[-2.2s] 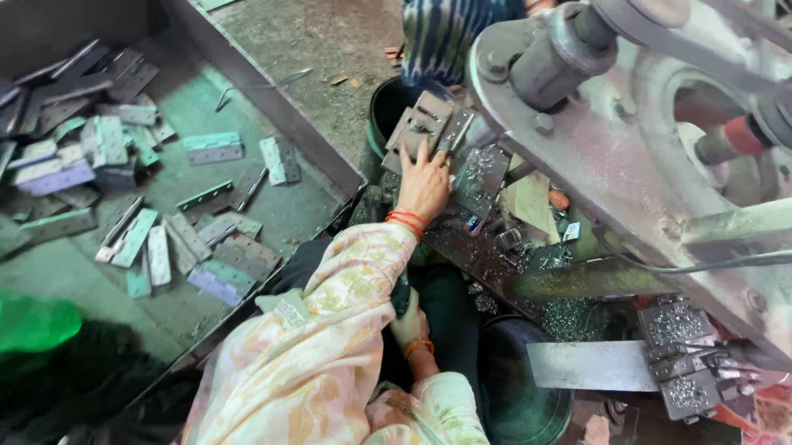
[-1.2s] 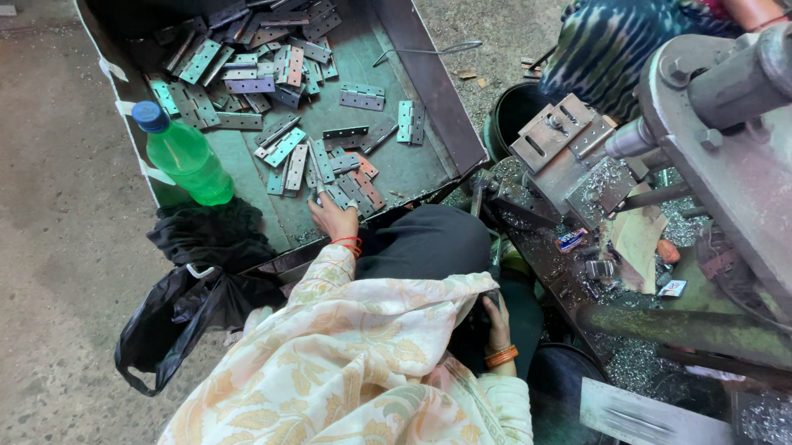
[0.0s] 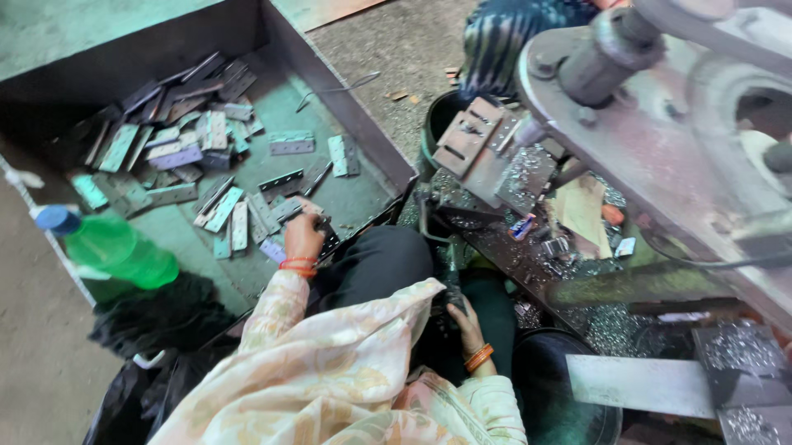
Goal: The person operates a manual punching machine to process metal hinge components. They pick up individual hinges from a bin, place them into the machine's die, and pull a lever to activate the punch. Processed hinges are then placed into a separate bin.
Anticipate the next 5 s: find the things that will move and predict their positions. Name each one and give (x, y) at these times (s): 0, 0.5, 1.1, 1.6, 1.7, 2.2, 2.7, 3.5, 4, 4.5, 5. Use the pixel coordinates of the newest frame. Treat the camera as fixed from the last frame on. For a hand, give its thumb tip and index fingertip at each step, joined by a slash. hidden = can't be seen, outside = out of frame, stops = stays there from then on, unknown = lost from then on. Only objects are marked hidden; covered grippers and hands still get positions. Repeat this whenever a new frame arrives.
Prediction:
black wrapped lever handle: (453, 297) (445, 297) (439, 287) (435, 285) (435, 291) (431, 292) (424, 296) (432, 286) (428, 290) (440, 286) (441, 284)
steel hinge: (314, 216) (478, 167) (491, 150) (497, 138) (496, 141) (497, 136) (490, 145) (497, 136) (500, 134) hidden hidden
steel hinge: hidden hidden hidden hidden hidden hidden hidden hidden hidden (478, 163) (472, 178)
left hand: (321, 227)/(322, 216) (470, 196)/(487, 184) (476, 185)/(473, 169) (479, 173)/(478, 160) (478, 172)/(476, 165) (479, 170)/(479, 158) (477, 165)/(477, 159) (484, 160)/(485, 149) (484, 161)/(483, 150) (465, 194)/(459, 195) (459, 216)/(464, 186)
right hand: (451, 305)/(445, 291) (444, 307)/(441, 292) (427, 299)/(447, 289) (422, 297)/(439, 289) (426, 295)/(444, 285) (419, 302)/(435, 292) (414, 306)/(436, 294) (420, 298)/(436, 287) (416, 301)/(435, 292) (430, 292)/(447, 288) (431, 293)/(444, 289)

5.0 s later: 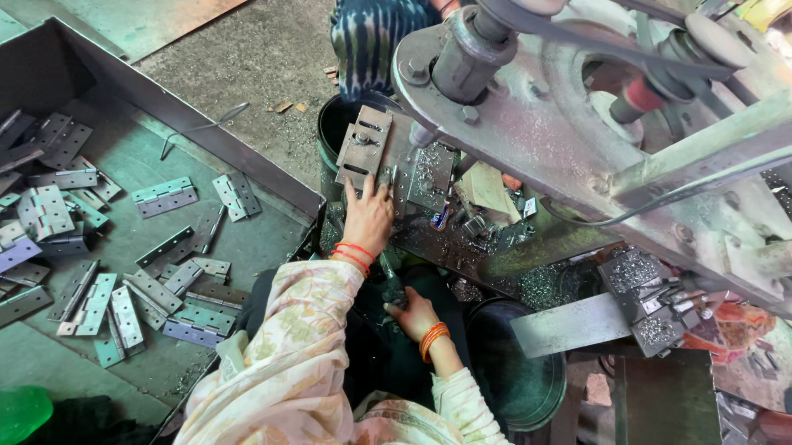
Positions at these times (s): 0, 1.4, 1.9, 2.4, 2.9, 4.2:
steel hinge: (391, 185) (392, 166) (395, 157) (394, 160) (395, 153) (397, 136)
left hand: (390, 225)/(386, 195) (392, 193)/(387, 178) (392, 178)/(389, 167) (392, 191)/(386, 184) (390, 178)/(388, 167) (394, 167)/(391, 155)
right hand: (386, 305)/(397, 295) (395, 297)/(411, 264) (386, 328)/(406, 296) (400, 314)/(414, 282) (397, 326)/(410, 289) (398, 326)/(412, 291)

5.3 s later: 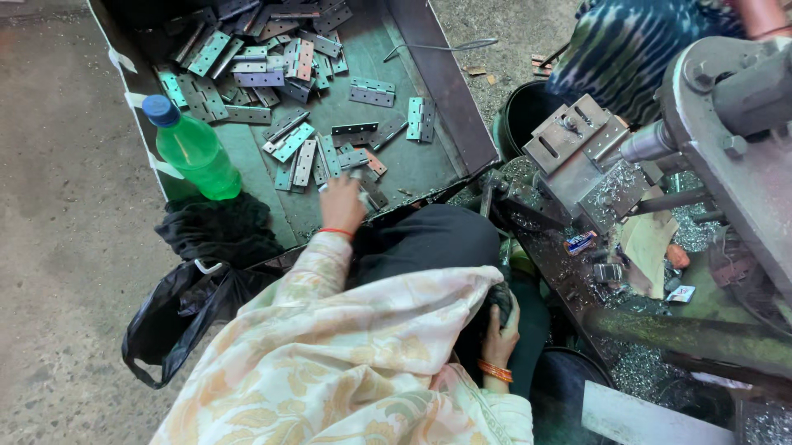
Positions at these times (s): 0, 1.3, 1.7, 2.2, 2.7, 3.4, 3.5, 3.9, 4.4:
black wrapped lever handle: (500, 299) (498, 288) (493, 274) (485, 270) (480, 273) (472, 276) (468, 277) (464, 278) (462, 275)
steel hinge: (370, 194) (543, 141) (571, 160) (565, 153) (573, 156) (571, 152) (570, 152) (579, 150) (584, 147)
left hand: (358, 198)/(357, 176) (509, 169)/(529, 153) (546, 175)/(547, 157) (538, 177)/(535, 173) (547, 173)/(543, 166) (551, 166)/(558, 154) (553, 163)/(560, 153) (560, 158)/(572, 143) (561, 160)/(577, 142)
right hand: (495, 305)/(508, 292) (486, 295)/(506, 281) (476, 292)/(506, 275) (467, 297)/(495, 284) (464, 296)/(491, 289) (456, 299)/(477, 301) (451, 302)/(475, 300) (447, 296)/(469, 299) (443, 293)/(468, 292)

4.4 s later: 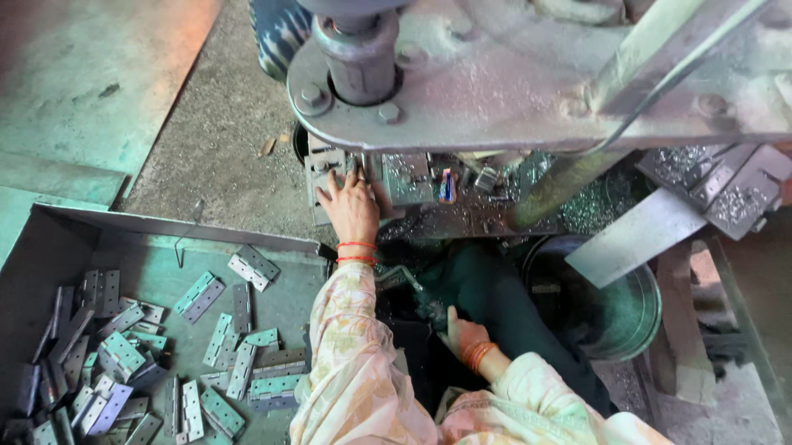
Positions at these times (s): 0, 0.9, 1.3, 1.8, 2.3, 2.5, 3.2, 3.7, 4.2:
steel hinge: hidden hidden (365, 186) (371, 206) (406, 213) (390, 208) (369, 190) (368, 182) (367, 178)
left hand: (368, 194)/(361, 173) (370, 187)/(360, 171) (377, 222)/(367, 216) (365, 232)/(364, 211) (367, 219)/(367, 200) (360, 215)/(339, 193) (378, 216)/(365, 196) (376, 211)/(364, 190) (373, 205)/(362, 186)
right hand: (439, 337)/(452, 310) (443, 339)/(458, 312) (443, 334)/(457, 312) (441, 333)/(457, 312) (420, 225)/(425, 204) (414, 223)/(412, 205) (437, 333)/(442, 290) stops

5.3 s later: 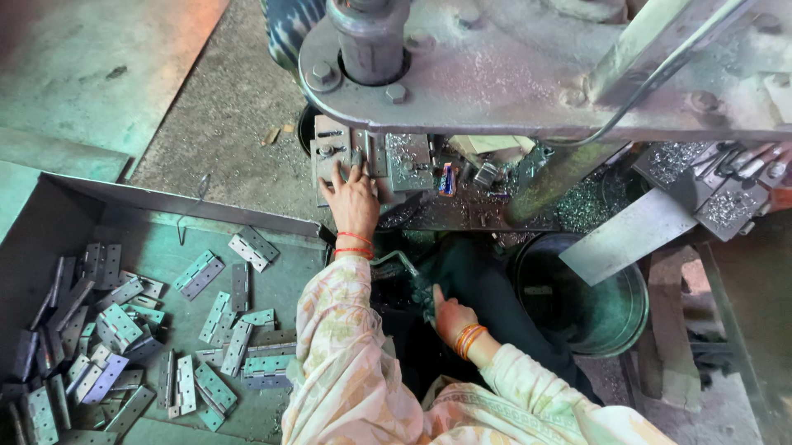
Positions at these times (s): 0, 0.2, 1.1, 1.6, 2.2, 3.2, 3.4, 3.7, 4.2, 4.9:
black wrapped lever handle: (424, 300) (420, 285) (422, 287) (423, 292) (426, 288) (426, 310) (429, 312) (424, 314) (430, 311) (427, 307)
steel hinge: hidden hidden hidden hidden hidden hidden (265, 387) (264, 385) (266, 371) (263, 359)
left hand: (373, 185)/(365, 166) (372, 190)/(367, 175) (374, 178)/(367, 169) (372, 173)/(365, 161) (377, 178)/(366, 160) (280, 296)/(265, 284) (256, 391)/(241, 383) (274, 387)/(246, 381) (272, 375)/(254, 367) (256, 361)/(247, 347)

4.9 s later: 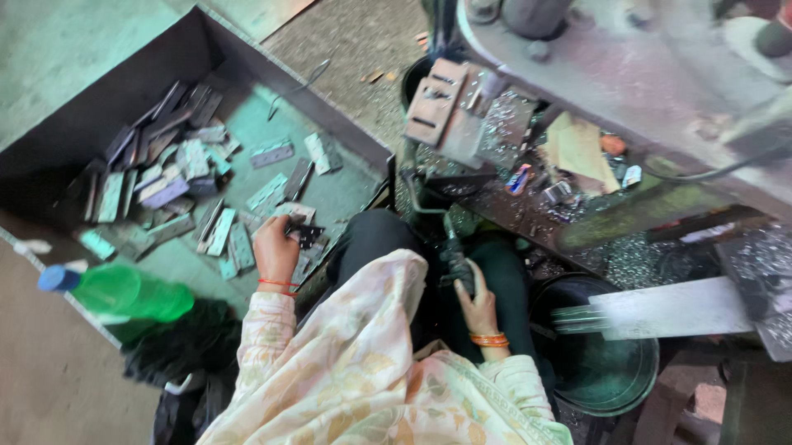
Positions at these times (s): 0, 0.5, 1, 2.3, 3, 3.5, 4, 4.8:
black wrapped lever handle: (458, 266) (462, 262) (451, 262) (444, 278) (443, 271) (454, 265) (446, 274) (462, 264)
steel hinge: (302, 231) (464, 119) (464, 110) (467, 106) (468, 97) (474, 96) (473, 89) hidden
left hand: (295, 230)/(294, 215) (461, 163)/(465, 153) (453, 145)/(447, 143) (454, 129)/(457, 119) (460, 127)/(460, 109) (466, 123)/(467, 107) (465, 117)/(462, 105) (449, 158)/(452, 142)
right hand: (458, 280)/(470, 258) (461, 278)/(475, 253) (449, 288)/(472, 260) (440, 301)/(467, 277) (441, 290)/(465, 266) (451, 291)/(475, 267) (442, 294)/(466, 271) (457, 274)/(476, 255)

